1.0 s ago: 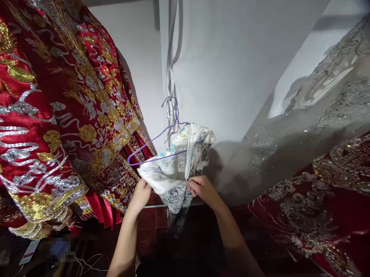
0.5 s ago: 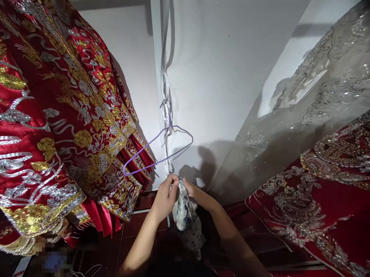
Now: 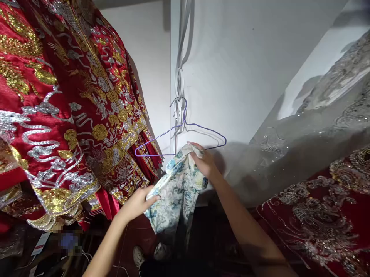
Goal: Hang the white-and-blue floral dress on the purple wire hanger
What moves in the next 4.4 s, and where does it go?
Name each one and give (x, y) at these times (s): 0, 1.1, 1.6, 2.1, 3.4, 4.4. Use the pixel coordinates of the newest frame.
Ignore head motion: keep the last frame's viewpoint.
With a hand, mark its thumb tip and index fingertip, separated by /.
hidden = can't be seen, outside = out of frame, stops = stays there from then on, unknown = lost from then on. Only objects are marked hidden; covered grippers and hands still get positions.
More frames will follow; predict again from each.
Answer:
white-and-blue floral dress: (176, 189) (194, 178) (190, 189) (199, 188) (193, 188) (174, 165)
purple wire hanger: (182, 137) (182, 137) (183, 130) (188, 136) (179, 129) (179, 129)
left hand: (159, 196)/(156, 200) (155, 136)/(156, 138) (152, 141)/(153, 137) (183, 141)/(187, 134) (185, 183)/(184, 184) (174, 184)/(179, 181)

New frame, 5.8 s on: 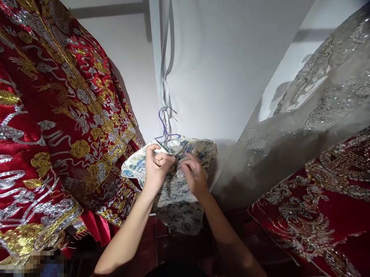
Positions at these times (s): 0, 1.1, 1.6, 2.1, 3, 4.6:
white-and-blue floral dress: (176, 183) (175, 185) (168, 215) (186, 244) (164, 201) (170, 200)
purple wire hanger: (166, 138) (166, 138) (166, 138) (166, 138) (166, 138) (162, 146)
left hand: (176, 159)/(160, 151) (134, 155)/(133, 149) (162, 196)/(159, 194) (176, 217)/(180, 207) (135, 190)/(137, 193) (129, 156)/(129, 155)

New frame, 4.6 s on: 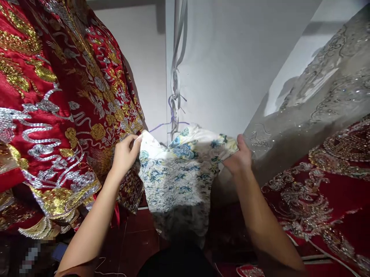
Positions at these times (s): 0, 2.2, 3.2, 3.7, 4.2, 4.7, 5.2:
white-and-blue floral dress: (179, 181) (160, 170) (183, 161) (183, 163) (170, 160) (190, 175) (191, 202)
purple wire hanger: (175, 128) (183, 130) stops
left hand: (141, 140)/(141, 140) (147, 176)/(148, 174) (184, 182)/(184, 184) (184, 172)/(184, 166) (137, 135)/(139, 137) (169, 171)/(168, 174) (187, 180)/(186, 170)
right hand: (234, 131)/(213, 134) (169, 174)/(169, 183) (185, 172)/(183, 178) (189, 140)/(185, 149) (184, 161)/(183, 170) (193, 179)/(195, 188) (188, 180)/(190, 181)

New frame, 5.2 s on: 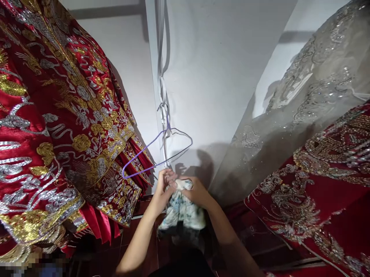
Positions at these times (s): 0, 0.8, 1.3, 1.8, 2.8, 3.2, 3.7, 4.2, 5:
white-and-blue floral dress: (182, 212) (164, 184) (176, 177) (176, 181) (145, 205) (157, 178) (173, 188) (169, 174) (171, 176)
purple wire hanger: (162, 148) (179, 141) (169, 135) (169, 135) (144, 178) (149, 131) (163, 145) stops
left hand: (177, 188)/(177, 177) (137, 158)/(141, 156) (140, 144)/(141, 140) (135, 148)/(137, 151) (146, 175)/(144, 181) (130, 164)/(124, 156) (174, 192)/(176, 197) (178, 207)/(176, 207) (164, 139)/(156, 134)
right hand: (179, 188)/(181, 188) (186, 158)/(191, 166) (214, 148)/(214, 148) (214, 140)/(202, 149) (185, 176)/(181, 165) (196, 129)/(195, 134) (213, 145)/(212, 151) (175, 208)/(174, 203) (175, 188)/(176, 189)

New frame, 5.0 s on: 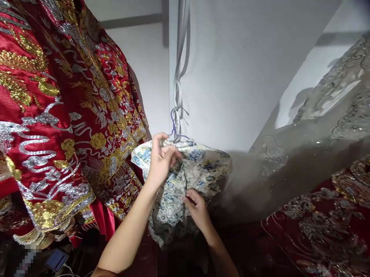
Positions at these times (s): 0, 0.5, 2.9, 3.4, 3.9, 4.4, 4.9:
white-and-blue floral dress: (180, 183) (183, 178) (165, 217) (180, 209) (183, 234) (177, 220) (158, 212)
left hand: (177, 145)/(169, 138) (177, 155)/(166, 142) (196, 228)/(187, 240) (161, 189)/(168, 185) unknown
right hand: (183, 196)/(184, 197) (179, 153)/(179, 156) (187, 193)/(169, 188) (205, 182)/(173, 177) (186, 202)/(178, 197) (216, 172)/(216, 154) (192, 169)/(189, 169)

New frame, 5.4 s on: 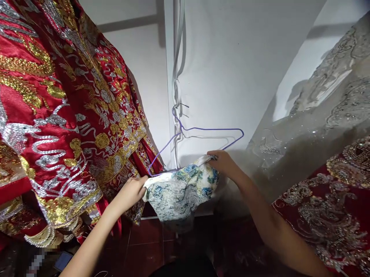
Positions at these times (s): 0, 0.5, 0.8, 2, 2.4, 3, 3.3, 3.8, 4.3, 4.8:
white-and-blue floral dress: (180, 192) (180, 189) (173, 191) (193, 178) (186, 185) (186, 224) (170, 233) (161, 198) (170, 179) (171, 180)
purple wire hanger: (190, 143) (188, 143) (186, 146) (178, 135) (177, 136) (159, 176) (170, 199) (182, 161) (174, 135) (174, 135)
left hand: (145, 186)/(149, 187) (151, 155)/(160, 149) (158, 145)/(165, 142) (160, 143)/(159, 148) (147, 149)/(146, 155) (169, 159)/(171, 160) (195, 180)/(199, 186) unknown
right hand: (208, 160)/(209, 164) (203, 165)/(205, 169) (200, 171)/(194, 161) unknown

